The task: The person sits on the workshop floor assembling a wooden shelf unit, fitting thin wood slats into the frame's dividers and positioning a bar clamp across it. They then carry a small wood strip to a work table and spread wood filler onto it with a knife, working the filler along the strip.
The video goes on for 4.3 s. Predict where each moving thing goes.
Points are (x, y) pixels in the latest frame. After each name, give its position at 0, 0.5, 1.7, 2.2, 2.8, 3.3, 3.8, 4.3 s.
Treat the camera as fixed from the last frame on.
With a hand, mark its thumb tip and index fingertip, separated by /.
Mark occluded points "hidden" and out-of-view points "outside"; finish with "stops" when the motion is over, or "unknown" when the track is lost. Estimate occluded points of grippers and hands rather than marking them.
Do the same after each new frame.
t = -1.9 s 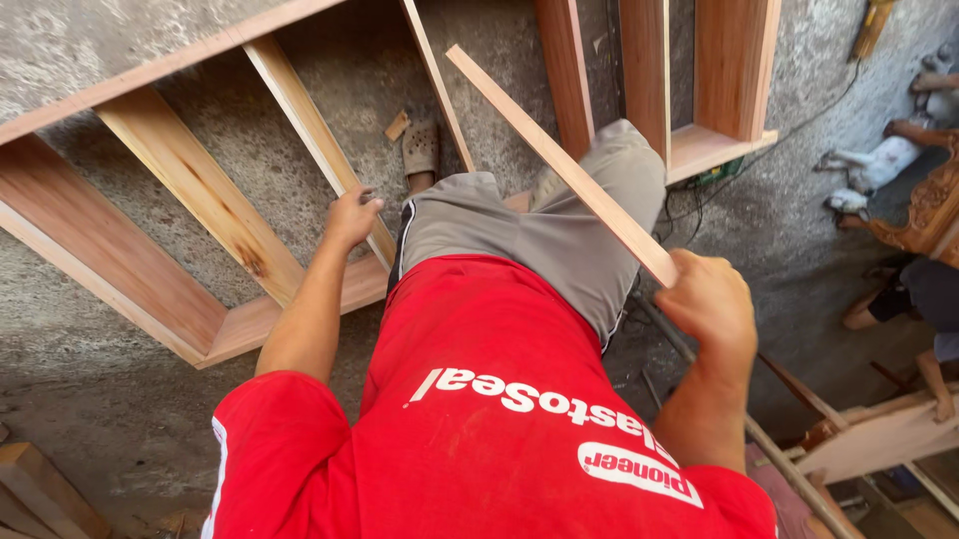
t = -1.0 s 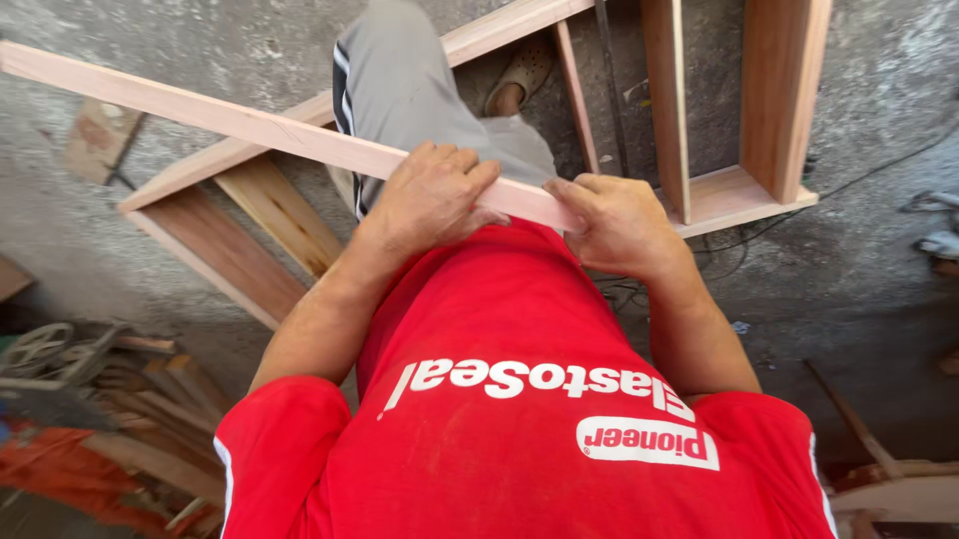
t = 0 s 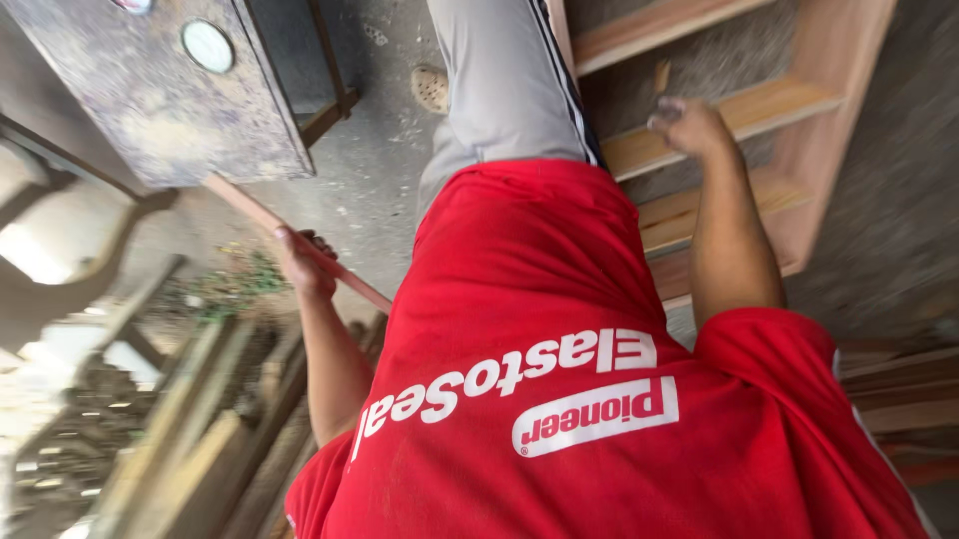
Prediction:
thin pinkish wood strip: (307, 247) (251, 131) outside (280, 112) (304, 237) (109, 186) (356, 108) (534, 172)
left hand: (271, 228)/(305, 230) (228, 101)/(265, 129) outside (287, 65)/(289, 92) (286, 218)/(313, 225) (72, 125)/(118, 157) (410, 81)/(394, 82) (569, 188)/(544, 173)
right hand: (652, 122)/(664, 100) (617, 125)/(626, 112) (532, 166)/(543, 160) (620, 82)/(622, 69) outside (536, 243)/(551, 231) (451, 303)/(460, 294) (457, 333)/(465, 331)

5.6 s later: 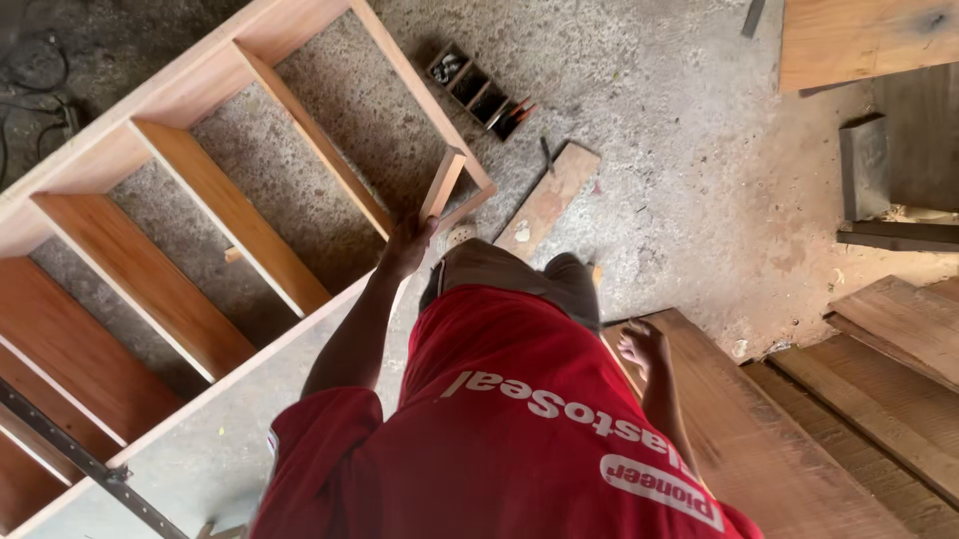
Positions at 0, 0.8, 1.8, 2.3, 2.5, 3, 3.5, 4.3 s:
thin pinkish wood strip: (423, 225) (574, 206) (702, 249) (655, 204) (640, 207) (635, 213) (708, 224) (672, 415)
flat plywood scrap board: (545, 204) (545, 204) (545, 204) (545, 204) (545, 204) (570, 181) (561, 213) hidden
dark-handled putty knife: (547, 154) (547, 154) hidden hidden hidden (555, 161) (560, 172) hidden
left hand: (438, 214)/(431, 225) (588, 187)/(569, 201) (701, 240)/(684, 251) (652, 200)/(660, 202) (635, 201)/(642, 207) (630, 208)/(637, 214) (700, 220)/(701, 225) (629, 455)/(631, 433)
right hand: (618, 322)/(624, 311) (808, 36)/(795, 32) (635, 68)/(620, 64) (572, 134)/(561, 135) unknown

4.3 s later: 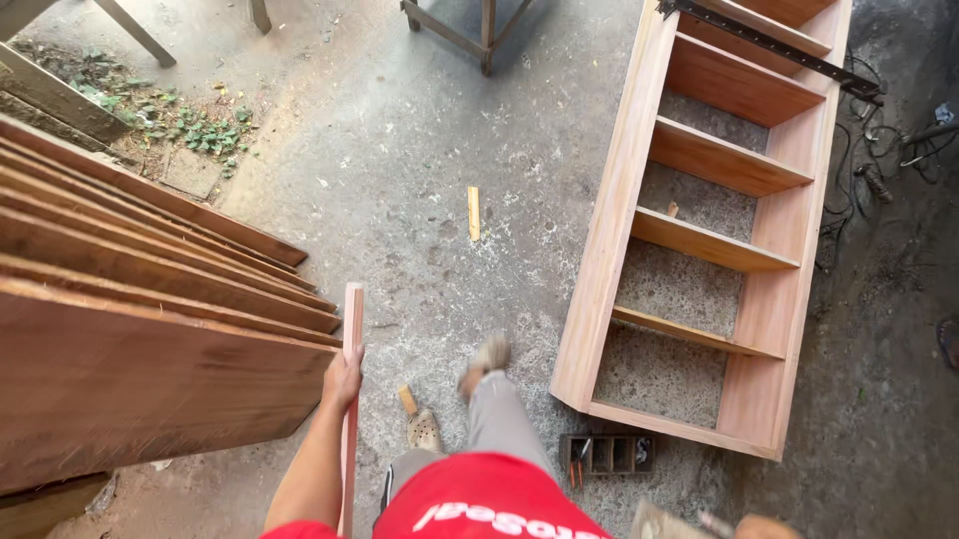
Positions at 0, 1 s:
thin pinkish wood strip: (351, 404) (338, 53)
left hand: (365, 334)/(360, 349) (339, 15)/(342, 41)

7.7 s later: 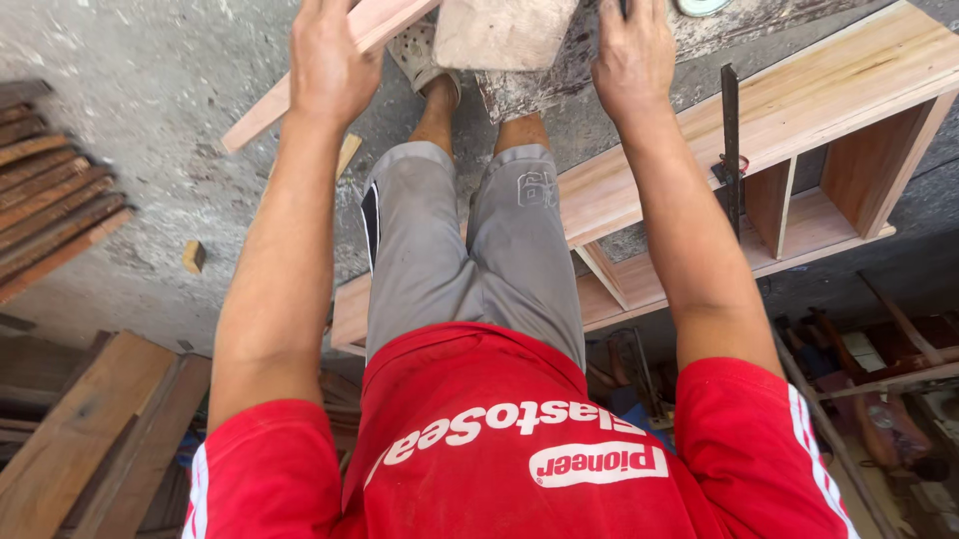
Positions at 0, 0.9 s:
thin pinkish wood strip: (342, 48) (571, 100)
left hand: (372, 32)/outside (597, 157)/(594, 148)
right hand: (622, 37)/outside (732, 48)/(740, 25)

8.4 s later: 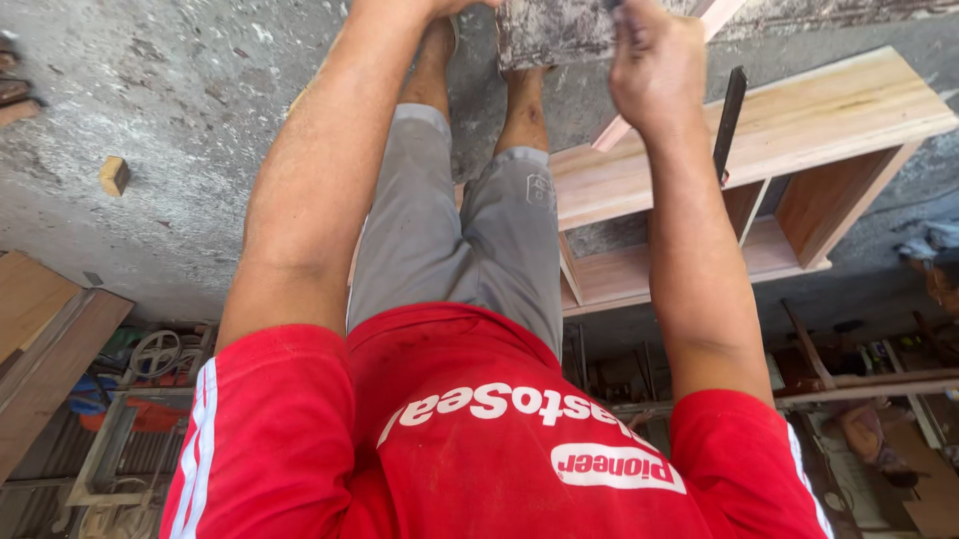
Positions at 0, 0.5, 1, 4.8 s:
right hand: (624, 5)/outside outside (628, 19)/outside outside

